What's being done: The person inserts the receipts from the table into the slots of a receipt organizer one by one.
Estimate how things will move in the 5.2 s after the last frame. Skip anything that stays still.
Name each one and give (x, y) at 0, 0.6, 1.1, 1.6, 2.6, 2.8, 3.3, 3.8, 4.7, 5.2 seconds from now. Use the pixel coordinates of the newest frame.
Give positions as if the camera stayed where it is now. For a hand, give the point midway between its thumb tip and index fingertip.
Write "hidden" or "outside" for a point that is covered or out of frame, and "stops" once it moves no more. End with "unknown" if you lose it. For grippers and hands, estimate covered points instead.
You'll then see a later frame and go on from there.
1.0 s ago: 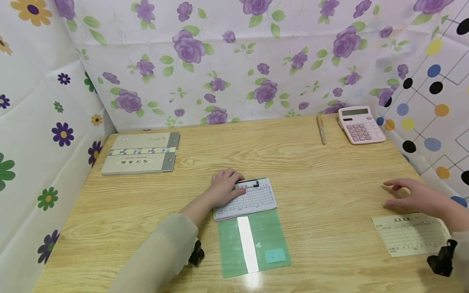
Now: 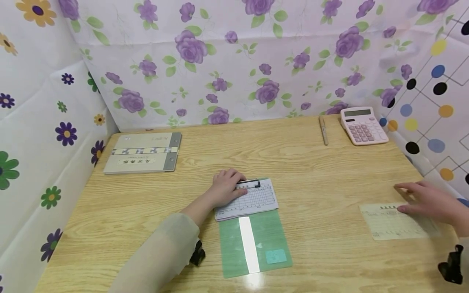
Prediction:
yellow paper receipt: (398, 221) (361, 202) (358, 199) (358, 195) (356, 195) (351, 194) (342, 189) (331, 180) (301, 189) (277, 205)
right hand: (387, 196) (355, 181) (367, 192) (365, 190) (365, 190) (361, 186) (352, 178) (344, 168) (311, 173) (285, 184)

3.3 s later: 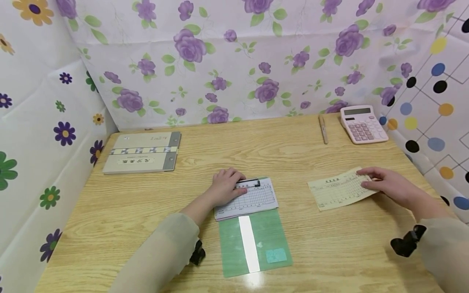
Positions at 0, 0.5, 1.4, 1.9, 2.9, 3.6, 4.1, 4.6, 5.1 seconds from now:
yellow paper receipt: (342, 189) (331, 180) (300, 188) (276, 204) (256, 216) (255, 215) (250, 210) (246, 202) (245, 201)
right hand: (352, 177) (344, 167) (311, 172) (284, 183) (265, 192) (262, 193) (261, 192) (259, 189) (257, 187)

